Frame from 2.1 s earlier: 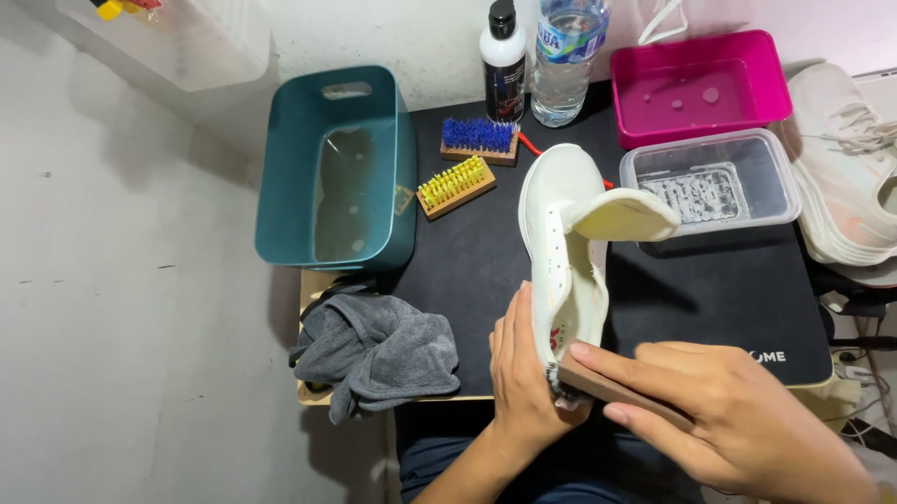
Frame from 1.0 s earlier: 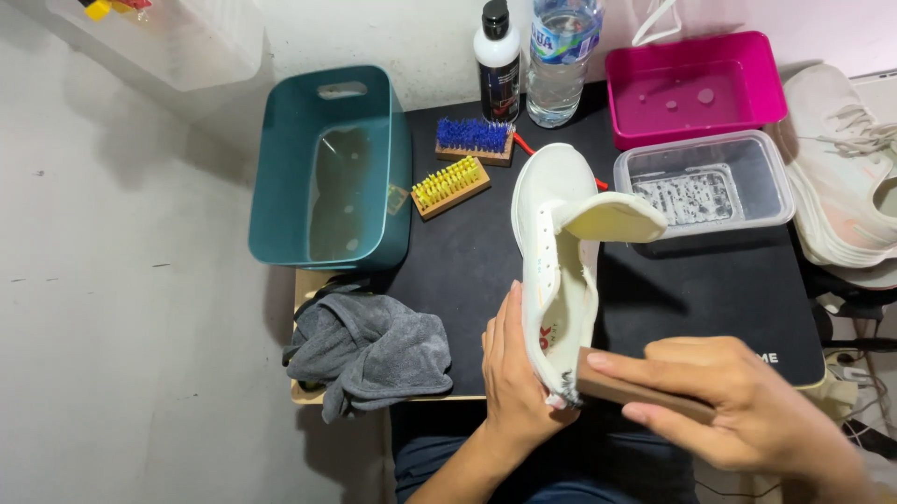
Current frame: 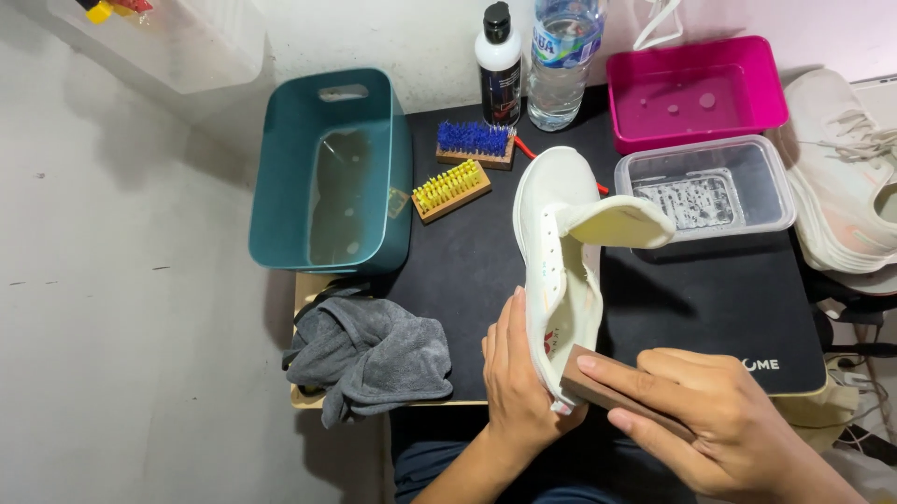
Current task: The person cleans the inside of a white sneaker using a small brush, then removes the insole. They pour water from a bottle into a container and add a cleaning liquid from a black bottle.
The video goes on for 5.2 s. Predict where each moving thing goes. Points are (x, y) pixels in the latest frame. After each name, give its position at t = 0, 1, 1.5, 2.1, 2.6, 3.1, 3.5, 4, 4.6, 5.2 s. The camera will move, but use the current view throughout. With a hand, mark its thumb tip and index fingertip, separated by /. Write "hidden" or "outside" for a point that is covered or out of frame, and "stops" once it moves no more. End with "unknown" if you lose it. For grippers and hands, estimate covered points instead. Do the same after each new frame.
white unlaced sneaker: (562, 273) (560, 271) (557, 274) (551, 266) (535, 265) (548, 233) (534, 235) (527, 278) (532, 276) (540, 270)
wooden brush with black bristles: (626, 395) (612, 360) (650, 335) (613, 289) (569, 286) (466, 277) (454, 295) (547, 270) (612, 298) (629, 310)
white insole with orange and grey underside: (559, 318) (555, 312) (553, 309) (544, 301) (506, 304) (506, 310) (506, 315) (506, 321) (506, 305) (521, 301)
left hand: (579, 388)/(516, 295) (590, 381)/(517, 292) (565, 409)/(513, 289) (518, 317)/(511, 293) (470, 313)/(489, 298) (474, 316)/(480, 327) (475, 320)/(441, 348) (470, 312)/(484, 306) (465, 278)/(437, 323) (488, 274)/(496, 236)
right hand: (617, 415)/(584, 355) (605, 379)/(581, 317) (646, 349)/(637, 291) (620, 326)/(629, 262) (568, 326)/(601, 266) (491, 281)/(471, 254) (481, 298)/(462, 287) (547, 313)/(572, 246) (625, 322)/(631, 263) (651, 312)/(636, 265)

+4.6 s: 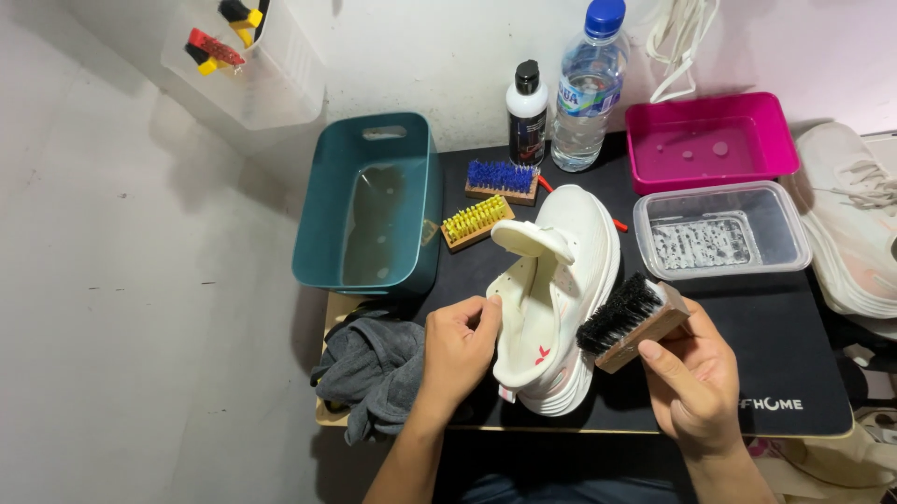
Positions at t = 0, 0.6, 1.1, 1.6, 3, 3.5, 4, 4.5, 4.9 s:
white unlaced sneaker: (558, 298) (566, 293) (555, 292) (544, 298) (571, 373) (569, 379) (555, 374) (505, 373) (437, 346)
wooden brush with black bristles: (634, 323) (649, 338) (660, 323) (652, 319) stops
white insole with orange and grey underside: (533, 325) (546, 322) (558, 324) (556, 329) hidden hidden hidden (615, 397) (688, 355)
left hand: (495, 298)/(467, 338) (516, 295)/(523, 261) (541, 333)/(516, 278) (557, 372)/(512, 312) (548, 419)/(555, 343) (555, 412)/(513, 324) (540, 410)/(494, 322) (483, 393)/(455, 322) (411, 359)/(459, 317)
right hand: (647, 346)/(651, 291) (672, 339)/(656, 294) (648, 338)/(672, 328) (571, 355)/(595, 298) (582, 432)/(567, 394) (576, 420)/(562, 372) (588, 417)/(577, 360) (665, 413)/(671, 416) (777, 401)/(759, 410)

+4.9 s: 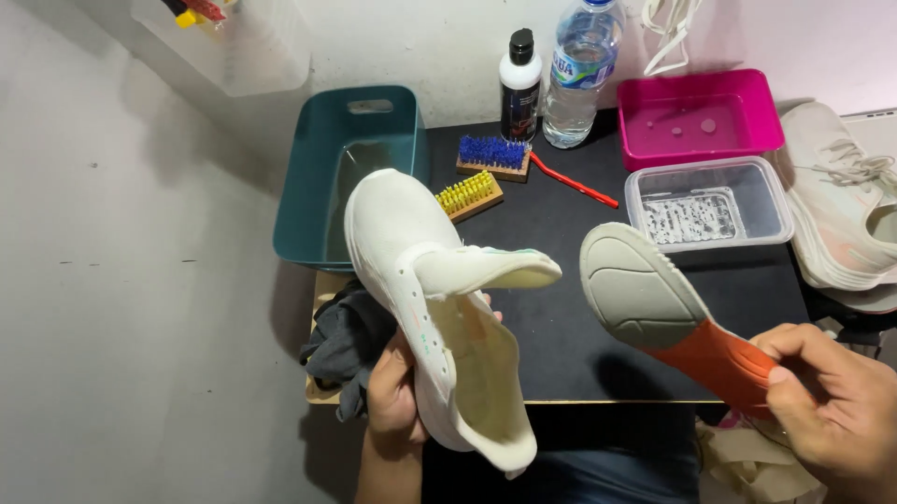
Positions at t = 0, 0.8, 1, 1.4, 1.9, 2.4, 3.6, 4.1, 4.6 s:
white unlaced sneaker: (437, 315) (504, 328) (504, 322) (508, 320) (474, 304) (481, 316) (512, 257) stops
white insole with orange and grey underside: (683, 325) (662, 313) (659, 314) (650, 313) (560, 318) (592, 315) (589, 311) (602, 333) (602, 333)
left hand: (410, 330)/(457, 288) (444, 351)/(548, 298) (446, 337)/(548, 298) (454, 333)/(549, 297) (469, 348)/(481, 285) (448, 344)/(484, 321) (474, 398)/(450, 328) (480, 403)/(464, 344) (442, 422)/(442, 364)
right hand: (769, 366)/(751, 375) (740, 364)/(721, 364) (738, 364)/(719, 362) (730, 362)/(709, 362) (578, 373)/(590, 361) (602, 368)/(600, 347) (581, 371)/(610, 345) (584, 118)/(645, 57) (554, 87)/(609, 56)

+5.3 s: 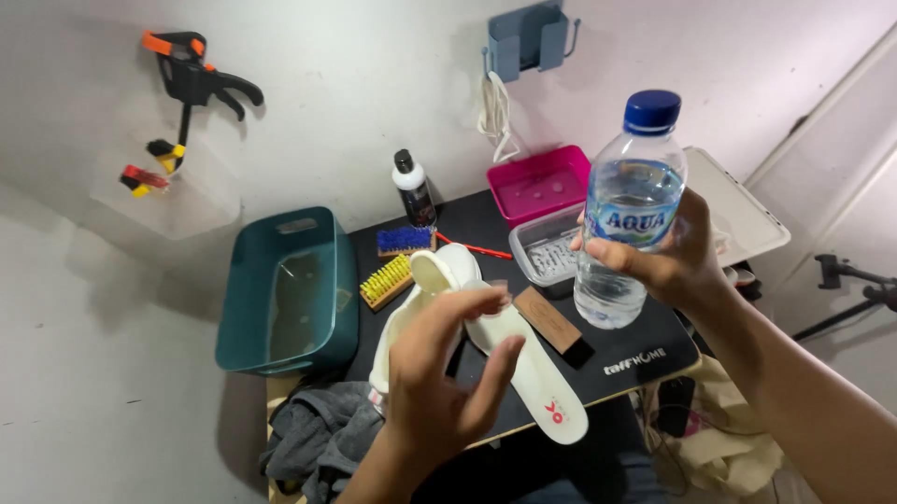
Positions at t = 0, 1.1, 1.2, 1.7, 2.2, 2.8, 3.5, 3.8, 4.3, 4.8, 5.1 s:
clear plastic water bottle: (629, 217) (666, 249) (662, 249) (664, 252) (656, 256) (650, 251) (647, 243) (649, 241) (650, 238) (651, 230) (651, 229)
blue bottle cap: (652, 111) hidden hidden hidden hidden (540, 151) (524, 161) (522, 162) (530, 166) stops
left hand: (514, 336)/(503, 298) (669, 173)/(663, 162) (661, 172)/(648, 170) (674, 181)/(646, 175) (590, 155)/(567, 172) (564, 129)/(543, 169) (538, 145)/(516, 185) (537, 146)/(519, 185) (548, 153)/(535, 188) stops
right hand: (590, 247)/(594, 200) (625, 271)/(663, 222) (623, 271)/(663, 223) (627, 270)/(667, 228) (641, 284)/(673, 234) (644, 283)/(669, 235) (647, 279)/(670, 231) (653, 278)/(675, 231) (653, 273)/(674, 224) (656, 266)/(672, 215) (656, 267)/(672, 211)

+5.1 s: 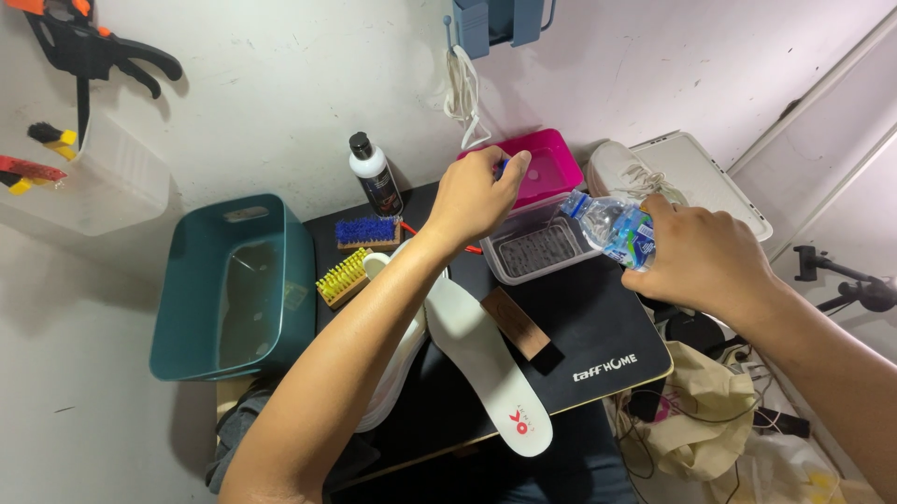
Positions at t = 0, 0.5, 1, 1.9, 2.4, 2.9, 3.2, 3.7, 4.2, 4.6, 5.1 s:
clear plastic water bottle: (631, 235) (630, 237) (629, 239) (622, 244) (619, 239) (613, 241) (606, 246) (614, 276) (557, 333) (443, 185) (415, 152)
blue bottle cap: (500, 167) (506, 168) (507, 170) (524, 179) (530, 179) (542, 188) (549, 195) (561, 182) (462, 132) (399, 101) (400, 98)
left hand: (525, 153)/(513, 185) (524, 162)/(513, 172) (525, 165)/(514, 172) (540, 180)/(530, 190) (549, 180)/(539, 192) (573, 180)/(553, 204) (574, 207)/(557, 208) (591, 200)/(557, 184) (504, 195)/(453, 244) (295, 190)/(278, 120) (153, 353)/(94, 322)
right hand: (633, 278)/(654, 215) (636, 280)/(658, 220) (638, 280)/(658, 227) (625, 284)/(649, 234) (613, 278)/(643, 225) (595, 278)/(625, 213) (600, 279)/(629, 216) (585, 316)/(576, 263) (559, 387)/(505, 348) (393, 216)/(414, 169) (370, 166)/(402, 133)

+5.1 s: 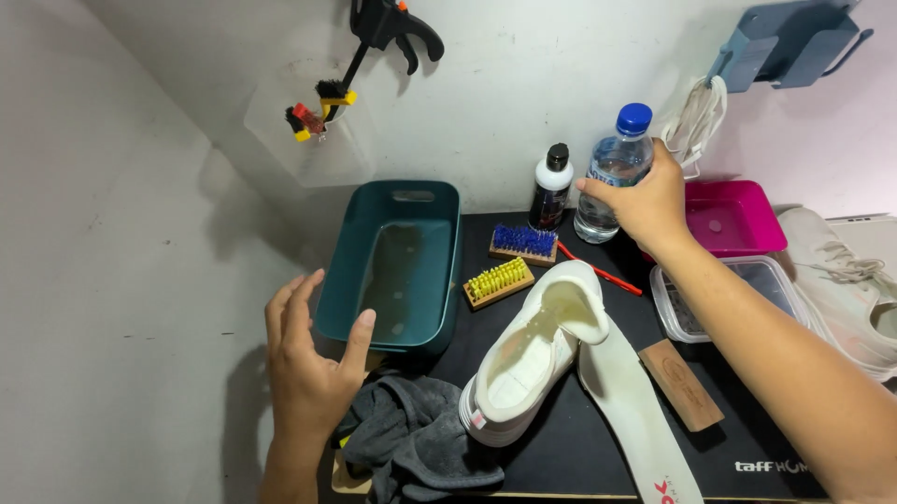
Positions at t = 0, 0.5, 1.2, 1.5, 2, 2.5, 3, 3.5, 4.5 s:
black and white cleaner bottle: (551, 188) (551, 188) (551, 188) (551, 188) (551, 188) (551, 191) (539, 195) (565, 188) (822, 342)
left hand: (367, 318)/(322, 274) (421, 339)/(333, 286) (418, 467)/(361, 433) (400, 495)/(367, 446) (565, 342)/(546, 308) (579, 148)/(564, 148) (550, 142)/(531, 166) (579, 118)/(567, 134) outside/(895, 161)
right hand: (579, 182)/(621, 155) (584, 199)/(640, 159) (769, 440)/(781, 429) (779, 469)/(784, 461) (797, 475)/(785, 461) (787, 459)/(772, 446) (777, 453)/(772, 443) (840, 400)/(870, 378) (851, 371)/(868, 304)

